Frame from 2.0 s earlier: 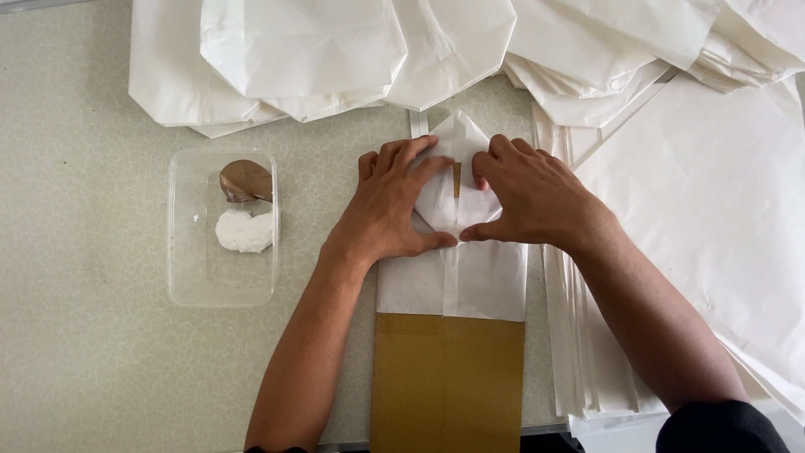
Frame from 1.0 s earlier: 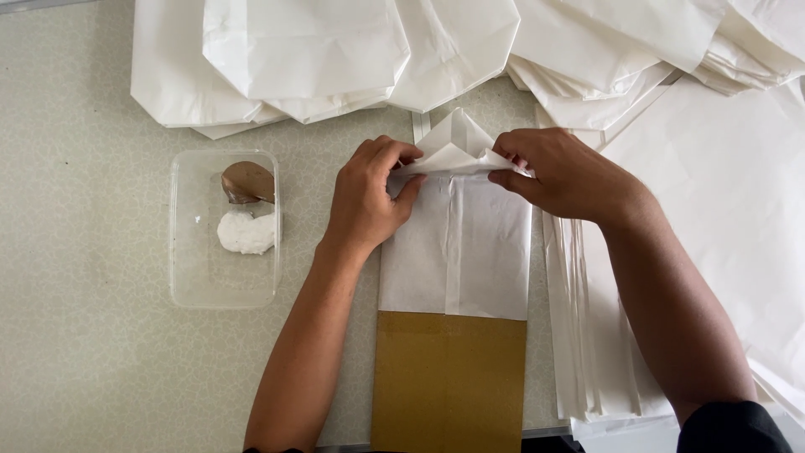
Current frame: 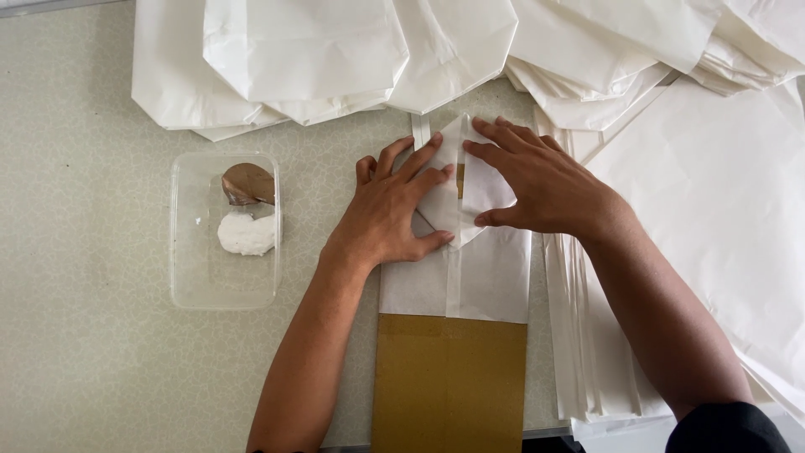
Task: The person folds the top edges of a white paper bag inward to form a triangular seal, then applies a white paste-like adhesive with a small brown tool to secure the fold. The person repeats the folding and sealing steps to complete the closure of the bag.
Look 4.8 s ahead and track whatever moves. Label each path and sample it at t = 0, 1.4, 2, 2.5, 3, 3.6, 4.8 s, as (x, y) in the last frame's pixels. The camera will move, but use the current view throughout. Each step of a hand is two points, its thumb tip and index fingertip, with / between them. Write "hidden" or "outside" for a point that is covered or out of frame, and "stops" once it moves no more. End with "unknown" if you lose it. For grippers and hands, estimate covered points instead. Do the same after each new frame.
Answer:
small brown glue spreader: (249, 184) (249, 184) (249, 184) (249, 184) (249, 184) (228, 214) (480, 209)
left hand: (447, 241)/(449, 179) (411, 220)/(426, 191) (433, 198)/(426, 199) (441, 198)/(441, 172) (464, 195)/(453, 175) (452, 187)/(448, 170) (448, 237)/(450, 176)
right hand: (479, 230)/(463, 146) (509, 230)/(490, 177) (482, 181)/(483, 154) (469, 167)/(458, 146) (271, 191)/(258, 162) (246, 198)/(242, 196) (496, 222)/(509, 208)

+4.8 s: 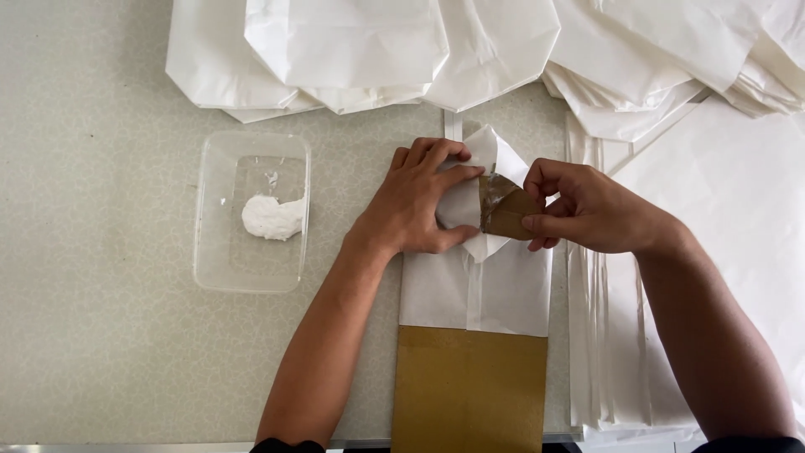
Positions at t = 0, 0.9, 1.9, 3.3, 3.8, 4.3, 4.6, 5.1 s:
small brown glue spreader: (508, 209) (509, 230) (502, 240) (485, 150) (269, 167) (276, 166) stops
left hand: (473, 235)/(480, 174) (459, 232)/(475, 180) (460, 233)/(477, 180) (461, 231)/(463, 187) (478, 193)/(484, 181) (460, 182)/(458, 190) (446, 189)/(461, 172) (448, 185)/(463, 144)
right hand: (524, 223)/(538, 210) (518, 242)/(518, 231) (506, 256)/(509, 234) (500, 167)/(503, 156) (292, 156)/(281, 143) (474, 122)/(467, 118) (513, 184)/(514, 148) (509, 182)/(505, 174)

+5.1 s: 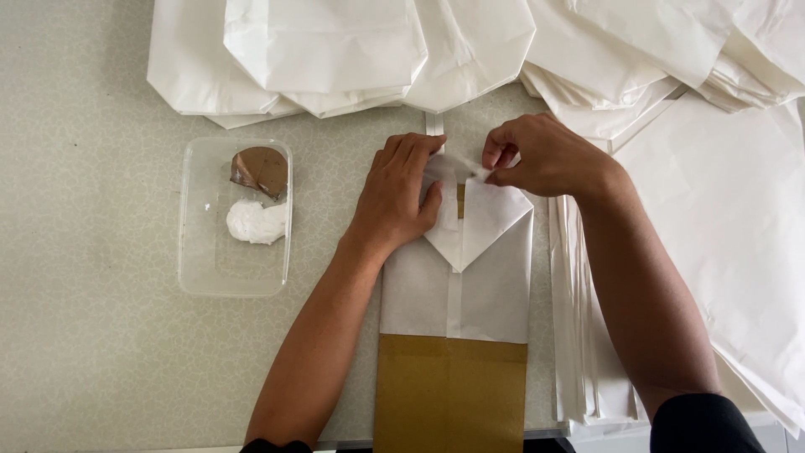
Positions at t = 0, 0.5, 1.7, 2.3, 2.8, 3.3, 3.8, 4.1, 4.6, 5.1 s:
left hand: (431, 184)/(444, 144) (441, 182)/(443, 164) (438, 171)/(447, 176) (442, 199)/(448, 196) (443, 188)/(459, 181) (449, 185)/(454, 185) (449, 208)/(450, 204) (447, 214)/(454, 202) (452, 214)/(455, 209) (446, 220)/(455, 214)
right hand: (491, 180)/(487, 173) (493, 168)/(489, 150) (481, 184)/(481, 172) (482, 192)/(480, 183) (490, 184)/(482, 173) (484, 186)/(479, 185) (478, 203)/(485, 199) (474, 204)/(480, 189) (481, 227)/(478, 204) (483, 243)/(470, 229)

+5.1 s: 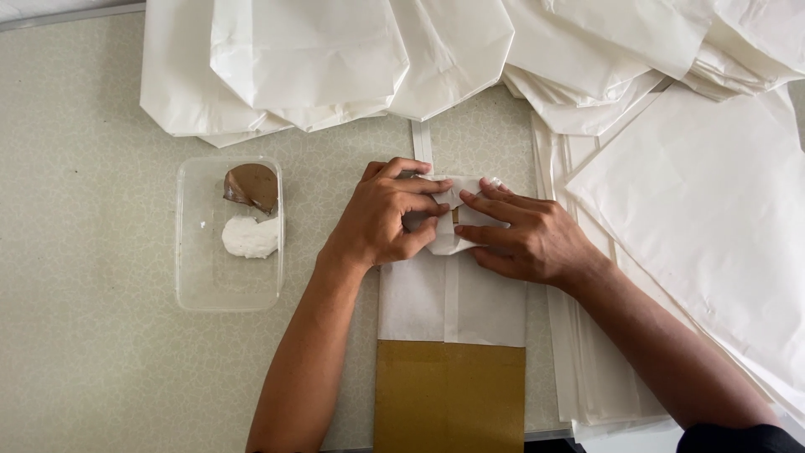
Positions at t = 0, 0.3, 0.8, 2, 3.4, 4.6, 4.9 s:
left hand: (433, 226)/(443, 220) (436, 229)/(445, 216) (436, 229)/(444, 217) (434, 258)/(434, 255) (462, 222)/(449, 211) (459, 212)/(458, 192) (466, 211)/(461, 195)
right hand: (472, 247)/(458, 234) (472, 239)/(464, 234) (472, 228)/(470, 220) (474, 253)/(477, 258) (474, 223)/(477, 210) (476, 219)/(477, 188) (483, 216)/(487, 195)

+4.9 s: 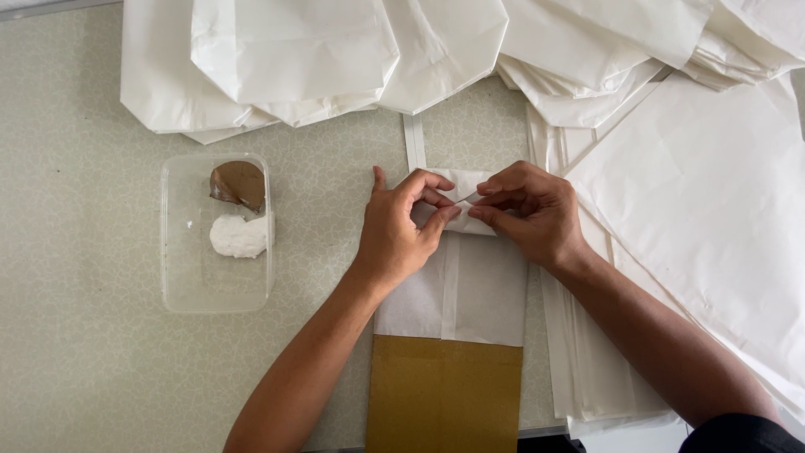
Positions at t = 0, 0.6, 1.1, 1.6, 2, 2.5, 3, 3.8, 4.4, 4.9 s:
left hand: (459, 208)/(454, 192) (460, 212)/(459, 191) (434, 197)/(437, 181) (421, 213)/(413, 218) (423, 212)/(421, 207) (430, 210)/(420, 215) (413, 217)/(417, 216) (404, 221)/(421, 223) (423, 207)/(412, 213) (430, 205)/(419, 208)
right hand: (476, 213)/(480, 191) (468, 215)/(469, 184) (450, 190)/(455, 172) (443, 198)/(451, 179) (445, 199)/(446, 184) (446, 200)/(446, 192) (444, 206)/(447, 196) (439, 195)/(445, 181) (441, 195)/(444, 183) (442, 197)/(447, 196)

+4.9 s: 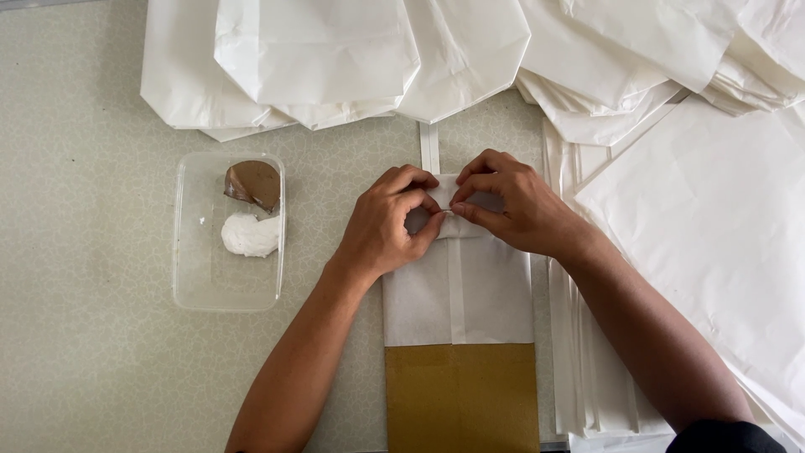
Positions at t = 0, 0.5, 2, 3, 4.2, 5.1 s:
left hand: (443, 215)/(433, 217) (442, 210)/(432, 215) (442, 216)/(434, 214) (439, 218)/(437, 213) (439, 219)/(446, 208) (439, 220)/(447, 208)
right hand: (457, 208)/(461, 206) (456, 211)/(456, 204) (453, 212)/(454, 202) (451, 204)/(463, 190) (484, 239)/(473, 230) (501, 235)/(491, 223)

